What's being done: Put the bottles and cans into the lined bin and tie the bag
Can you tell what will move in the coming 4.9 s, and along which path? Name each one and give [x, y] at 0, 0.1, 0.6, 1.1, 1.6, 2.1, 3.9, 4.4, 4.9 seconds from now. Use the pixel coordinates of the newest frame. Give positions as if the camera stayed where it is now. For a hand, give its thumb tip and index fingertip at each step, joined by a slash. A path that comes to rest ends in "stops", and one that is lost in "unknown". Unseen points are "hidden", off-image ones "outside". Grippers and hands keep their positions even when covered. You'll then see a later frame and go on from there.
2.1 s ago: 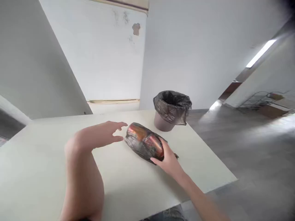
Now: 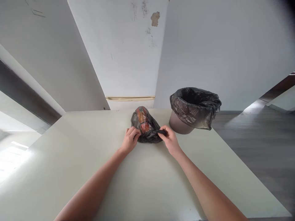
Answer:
black plastic bag: [146, 126] [145, 126] [144, 128] [143, 128] [143, 127] [141, 127] hidden [145, 132] [148, 134]
orange soda can: hidden hidden hidden hidden hidden [144, 132] [83, 137] [91, 134] [95, 133]
left hand: [140, 134]/[141, 135] [142, 136]/[142, 135] [123, 127]/[125, 129] [113, 124]/[115, 128] [119, 121]/[120, 124] [120, 124]/[115, 122] unknown
right hand: [159, 133]/[161, 134] [161, 132]/[161, 132] [174, 133]/[177, 126] [175, 132]/[179, 132] [159, 139]/[158, 136] [154, 139]/[151, 138] [81, 138]/[82, 128] [90, 131]/[91, 126] [115, 148]/[119, 153]

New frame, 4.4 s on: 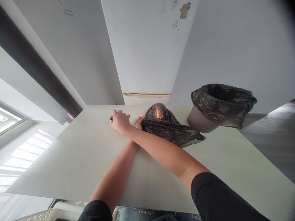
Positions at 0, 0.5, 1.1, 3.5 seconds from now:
orange soda can: hidden hidden [164, 123] [110, 145]
left hand: [144, 117]/[142, 119] [145, 117]/[147, 119] [152, 119]/[151, 124] [145, 118]/[147, 119]
right hand: [113, 121]/[114, 117] [139, 138]/[142, 144] [168, 121]/[166, 113] [163, 123]/[157, 119]

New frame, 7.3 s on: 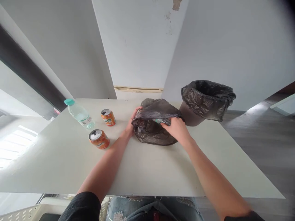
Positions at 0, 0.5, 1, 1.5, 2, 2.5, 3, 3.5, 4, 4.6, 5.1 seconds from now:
black plastic bag: [156, 122] [159, 130] [158, 123] [158, 124] [160, 124] [156, 131] [155, 154] [153, 162] [152, 146] [157, 144] [152, 142]
clear plastic bottle with teal cap: [159, 121] [168, 121] [57, 133] [61, 139] [61, 136] stops
left hand: [141, 113]/[142, 108] [145, 119]/[144, 116] [147, 116]/[148, 116] [148, 120]/[149, 117] [143, 116]/[143, 115] [143, 114]/[144, 115] [141, 111]/[146, 117] [152, 133]/[150, 134] [138, 115]/[136, 116] [144, 115]/[149, 112] [146, 129]/[140, 120]
right hand: [163, 124]/[166, 120] [177, 128]/[188, 111] [45, 141]/[50, 113] [46, 147]/[49, 124] [112, 130]/[114, 128] [173, 150]/[173, 153] [175, 121]/[173, 122] [176, 135]/[171, 133] [180, 129]/[178, 130] [177, 128]/[172, 128] [179, 132]/[178, 133]

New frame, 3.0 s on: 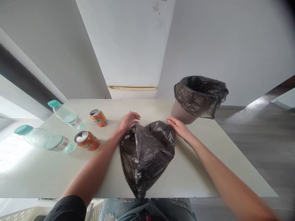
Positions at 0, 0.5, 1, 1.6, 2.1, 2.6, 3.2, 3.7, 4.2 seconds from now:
black plastic bag: [146, 155] [142, 163] [143, 146] [147, 144] [144, 142] [145, 143] [136, 140] [138, 141] [146, 137]
left hand: [131, 111]/[138, 116] [142, 133]/[141, 134] [129, 115]/[128, 116] [133, 115]/[138, 111] [138, 129]/[133, 120] [142, 114]/[143, 108] [157, 112]/[157, 105] [144, 113]/[144, 108] [123, 111]/[122, 105]
right hand: [167, 120]/[165, 121] [168, 135]/[164, 132] [173, 128]/[171, 129] [169, 127]/[165, 127] [171, 131]/[171, 133] [171, 131]/[169, 131] [168, 136]/[172, 137] [171, 138]/[174, 138] [181, 137]/[183, 137]

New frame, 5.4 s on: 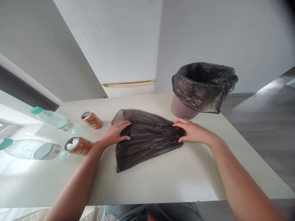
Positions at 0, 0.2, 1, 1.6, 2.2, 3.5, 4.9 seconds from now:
black plastic bag: [144, 138] [145, 137] [145, 135] [148, 122] [147, 134] [146, 137] [141, 135]
left hand: [131, 138]/[132, 123] [131, 146]/[133, 123] [125, 134]/[126, 129] [119, 133]/[122, 134] [146, 147]/[143, 122] [145, 151]/[143, 126] [119, 118]/[119, 113]
right hand: [179, 140]/[172, 128] [180, 142]/[172, 125] [177, 133]/[171, 126] [187, 126]/[178, 128] [165, 132]/[160, 118] [163, 130]/[159, 119] [164, 130]/[163, 119]

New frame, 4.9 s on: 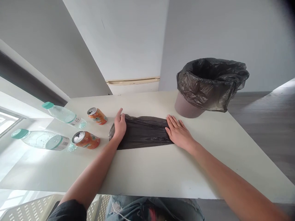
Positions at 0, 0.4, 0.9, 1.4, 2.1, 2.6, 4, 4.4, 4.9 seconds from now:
black plastic bag: [143, 132] [146, 131] [149, 131] [150, 127] [157, 128] [147, 131] [148, 127] [153, 129] [152, 132]
left hand: [123, 114]/[123, 109] [135, 120]/[139, 114] [143, 127]/[142, 116] [149, 131]/[146, 118] [143, 124]/[143, 115] [137, 122]/[141, 112] [142, 142]/[146, 141] [146, 140]/[148, 130] [141, 127]/[141, 124]
right hand: [166, 127]/[166, 117] [174, 126]/[176, 120] [176, 122]/[179, 122] [166, 120]/[164, 118] [175, 123]/[181, 109] [152, 135]/[149, 118] [164, 144]/[158, 143] [166, 130]/[166, 135] [166, 130]/[166, 128]

